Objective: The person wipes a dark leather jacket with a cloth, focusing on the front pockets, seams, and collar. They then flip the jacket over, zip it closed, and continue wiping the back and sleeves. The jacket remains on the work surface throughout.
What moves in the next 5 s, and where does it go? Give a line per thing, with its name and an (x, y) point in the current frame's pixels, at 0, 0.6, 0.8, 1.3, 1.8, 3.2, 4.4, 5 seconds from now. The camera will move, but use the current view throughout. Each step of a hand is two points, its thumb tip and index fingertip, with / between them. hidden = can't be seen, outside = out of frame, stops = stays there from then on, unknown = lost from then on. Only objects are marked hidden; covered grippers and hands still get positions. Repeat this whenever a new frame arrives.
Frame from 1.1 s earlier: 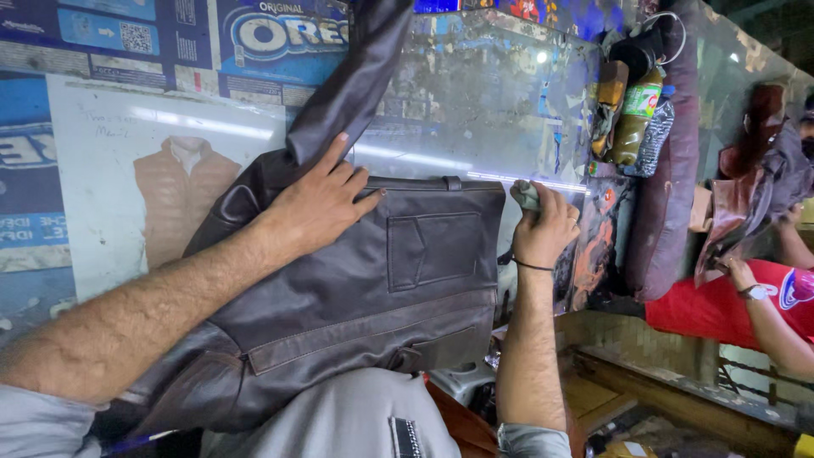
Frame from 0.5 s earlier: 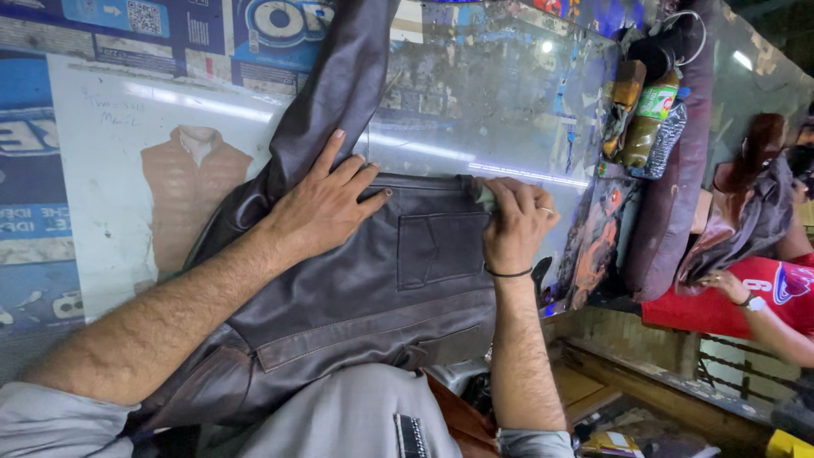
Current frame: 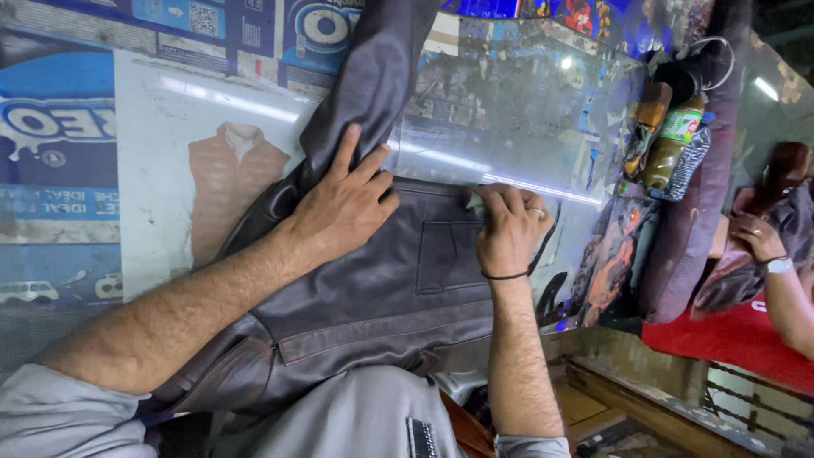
small grey-green cloth: (476, 201) (400, 197) (416, 194) (439, 192) (495, 201) (494, 213) (516, 212) (515, 205)
left hand: (381, 210)/(385, 197) (353, 221)/(358, 209) (354, 221)/(356, 210) (352, 222)/(359, 208) (351, 223)/(352, 212) (337, 226)/(346, 212) (471, 261)/(477, 229) (469, 257)/(476, 236)
right hand: (490, 218)/(472, 189) (429, 208)/(410, 181) (435, 210)/(413, 180) (451, 211)/(434, 180) (502, 220)/(502, 187) (506, 222)/(485, 200) (512, 224)/(522, 207) (512, 226)/(514, 206)

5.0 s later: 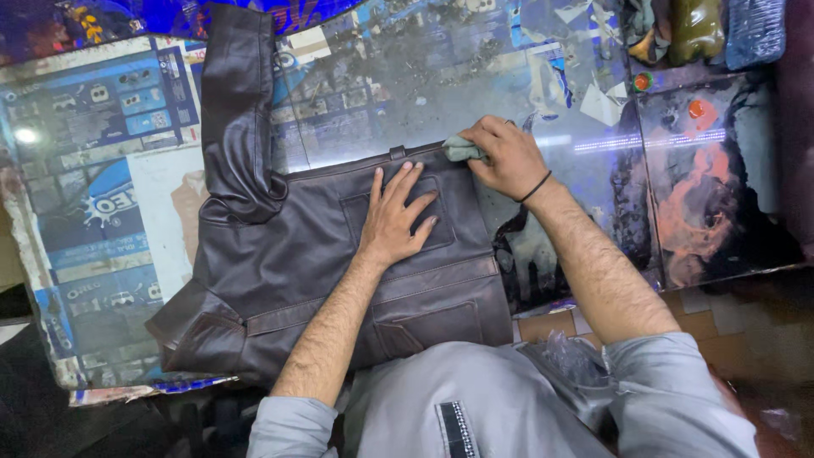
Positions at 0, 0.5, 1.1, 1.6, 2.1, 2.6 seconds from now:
small grey-green cloth: (462, 149) (461, 227) (484, 154) (497, 192) (504, 253) (524, 235)
left hand: (434, 220)/(434, 197) (427, 217)/(431, 196) (455, 156)/(457, 125) (462, 147)/(462, 113) (458, 258)/(456, 229) (452, 283)/(440, 239)
right hand: (471, 173)/(460, 151) (481, 228)/(459, 208) (495, 174)/(483, 152) (511, 213)/(495, 191) (513, 251)/(508, 229) (519, 242)/(520, 223)

